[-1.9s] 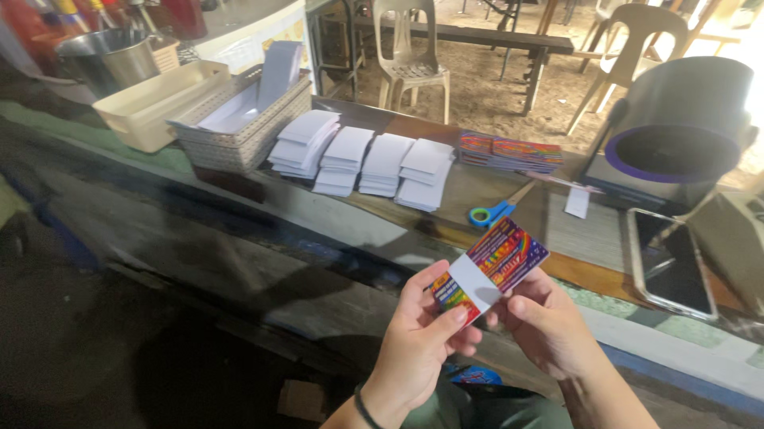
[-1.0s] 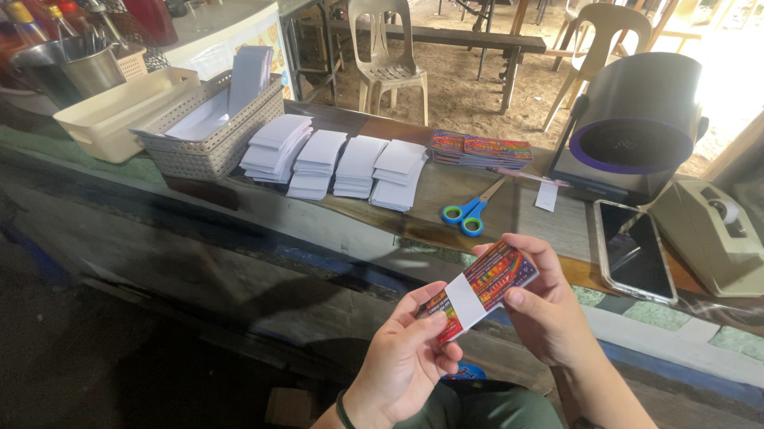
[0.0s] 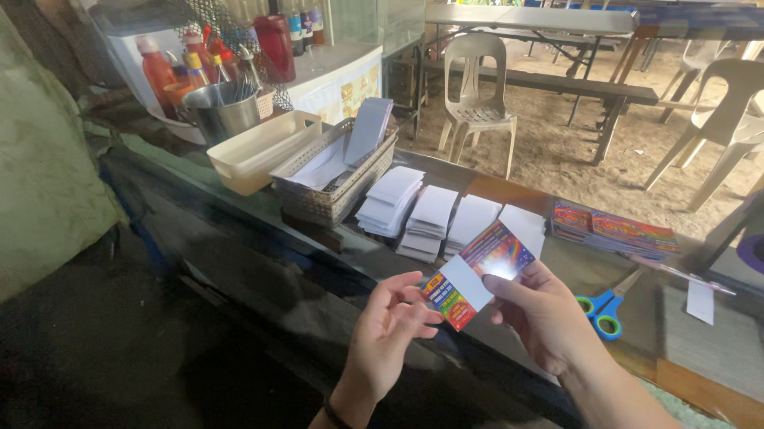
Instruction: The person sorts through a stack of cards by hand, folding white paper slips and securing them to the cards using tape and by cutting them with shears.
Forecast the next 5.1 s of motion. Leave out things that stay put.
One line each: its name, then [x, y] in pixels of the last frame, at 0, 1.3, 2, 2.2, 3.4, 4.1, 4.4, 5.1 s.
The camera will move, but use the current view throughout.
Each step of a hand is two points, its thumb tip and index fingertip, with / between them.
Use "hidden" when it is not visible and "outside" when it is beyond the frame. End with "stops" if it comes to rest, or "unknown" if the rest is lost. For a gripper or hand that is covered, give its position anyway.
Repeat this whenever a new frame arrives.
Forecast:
colorful card bundle with white paper band: [477, 275] [474, 263] [375, 111] [364, 125] stops
small stack of loose colorful cards: [633, 231] [633, 231] [633, 231] [633, 231] [633, 231] [645, 229] [652, 224] [713, 252]
left hand: [420, 306]/[418, 275] [468, 280]/[437, 249] [387, 137]/[357, 121] [373, 144]/[351, 135] [579, 254]/[595, 216] [577, 248]/[581, 224] [587, 241]/[588, 217] [592, 256]/[609, 223]
right hand: [494, 279]/[491, 263] [496, 253]/[496, 256] [583, 315]/[602, 282] [555, 311]/[570, 281] [584, 337]/[597, 310] [586, 337]/[595, 308] [585, 336]/[593, 308] [716, 324]/[661, 290]

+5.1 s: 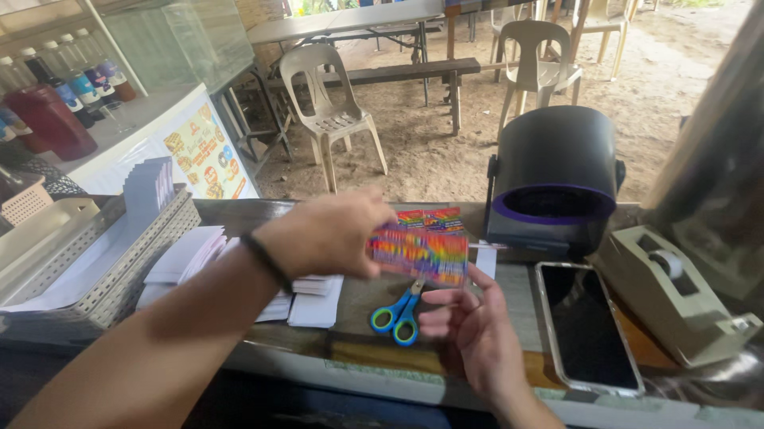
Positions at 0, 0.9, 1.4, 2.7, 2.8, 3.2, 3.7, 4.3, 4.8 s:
small stack of loose colorful cards: [418, 254] outside outside outside outside outside outside outside outside
left hand: [374, 272]/[384, 231] [613, 377]/[527, 359] [613, 369]/[512, 365] [567, 308]/[554, 305] [583, 319]/[587, 323] [606, 334]/[613, 343] [586, 335]/[579, 339] outside/[507, 427] outside
right hand: [494, 293]/[460, 271] outside outside outside outside outside outside outside outside

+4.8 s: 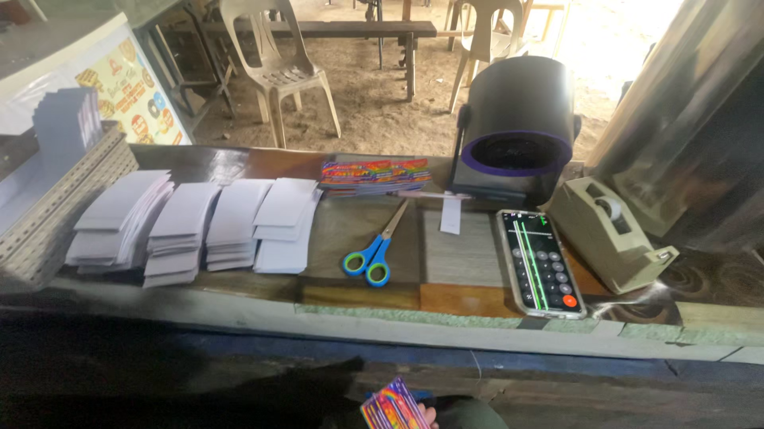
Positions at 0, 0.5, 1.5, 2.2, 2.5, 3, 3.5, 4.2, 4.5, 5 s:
small stack of loose colorful cards: [394, 409] outside outside outside outside [466, 414] outside outside outside outside
left hand: [427, 367]/[434, 351] outside outside outside outside outside/[455, 406] outside outside outside outside
right hand: [462, 406]/[459, 379] outside outside outside outside/[497, 376] outside/[488, 419] outside outside outside outside

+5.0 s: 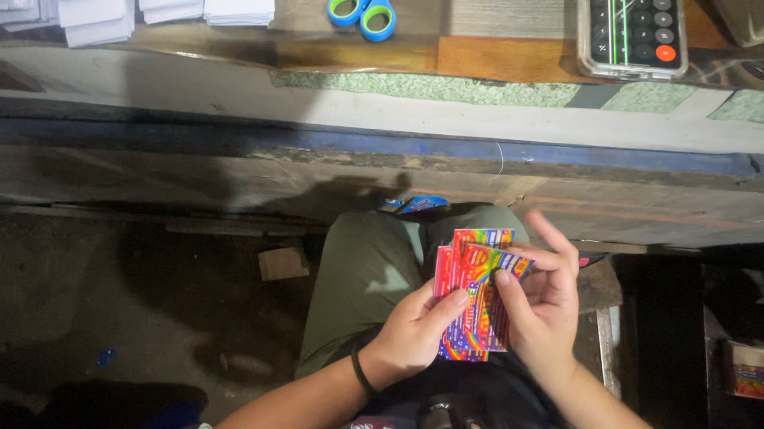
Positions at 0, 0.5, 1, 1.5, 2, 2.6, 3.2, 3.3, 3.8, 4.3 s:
small stack of loose colorful cards: [480, 294] [488, 298] [500, 295] [508, 315] [517, 329] [512, 335] [515, 344] stops
scissors with blue and green handles: [364, 15] [364, 15] [364, 15] outside [401, 111] [420, 283] [444, 287] [446, 286] [451, 285] [455, 286]
left hand: [459, 295]/[479, 277] [484, 316]/[492, 283] [456, 272]/[436, 281] [387, 4]/outside unknown
right hand: [503, 274]/[518, 258] [511, 257]/[527, 235] [502, 281]/[495, 248] [505, 298]/[499, 266] [510, 311]/[506, 271] [506, 327]/[497, 286] [508, 344]/[500, 299] [508, 344]/[500, 300] [510, 346]/[501, 304] [510, 348]/[502, 306]

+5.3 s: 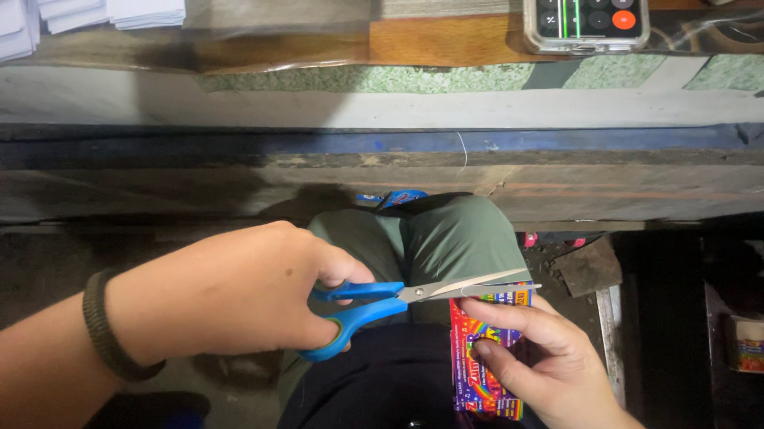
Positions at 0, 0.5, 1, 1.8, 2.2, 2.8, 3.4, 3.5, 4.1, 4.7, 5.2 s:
small stack of loose colorful cards: [488, 349] [488, 353] [490, 353] [487, 348] [481, 354] [480, 354] [480, 353] [481, 351] [487, 336] [468, 337] [461, 342]
scissors with blue and green handles: [399, 297] [401, 298] [402, 296] [399, 266] [422, 294] [418, 297] [417, 296] [416, 297] [405, 226] [409, 240] [418, 260]
left hand: [341, 338]/[376, 305] [339, 337]/[372, 315] [329, 332]/[363, 324] [352, 335]/[370, 299] [359, 339]/[364, 317] [354, 338]/[359, 323] [351, 338]/[367, 325] [354, 335]/[373, 324] [409, 301]/[410, 247] [431, 299]/[422, 257] [424, 296]/[410, 251]
right hand: [480, 354]/[470, 308] [479, 354]/[467, 308] [481, 351]/[465, 308] [479, 349]/[462, 304] [474, 349]/[457, 305] [473, 352]/[455, 308] [474, 352]/[456, 309] [474, 352]/[456, 308] [477, 318]/[519, 230] [484, 303]/[495, 279] [475, 330]/[470, 317]

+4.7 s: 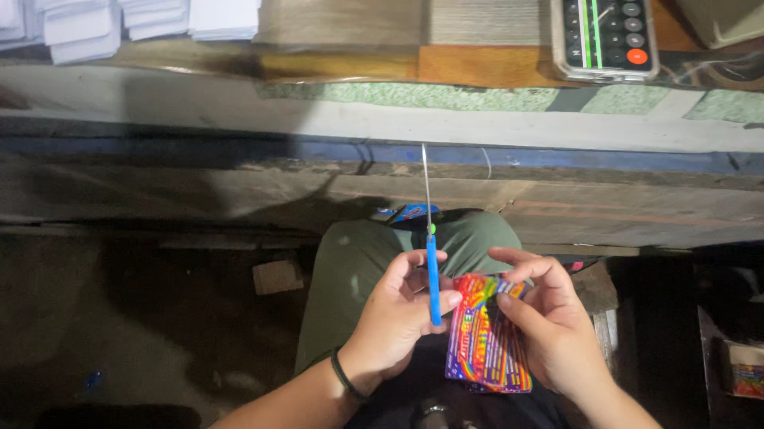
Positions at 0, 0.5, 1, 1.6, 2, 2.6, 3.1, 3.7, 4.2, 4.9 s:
small stack of loose colorful cards: [489, 334] [481, 340] [479, 343] [483, 336] [486, 328] [497, 333] [473, 329] [490, 322] [493, 331] [497, 342]
scissors with blue and green handles: [431, 243] [441, 261] [456, 281] [425, 231] [436, 208] [395, 298] [431, 271] [412, 273] [395, 299] [401, 306]
left hand: [454, 297]/[442, 259] [447, 295]/[433, 253] [438, 305]/[441, 261] [435, 285]/[424, 245] [445, 265]/[438, 223] [369, 363]/[370, 313] [454, 328]/[440, 288] [400, 337]/[402, 280] [354, 355]/[382, 313] [348, 354]/[379, 322]
right hand: [503, 302]/[514, 279] [494, 329]/[490, 315] [493, 334]/[488, 325] [495, 330]/[492, 317] [489, 328]/[488, 276] [501, 334]/[507, 280] [480, 326]/[483, 277] [494, 311]/[474, 277] [498, 330]/[478, 295] [501, 344]/[482, 307]

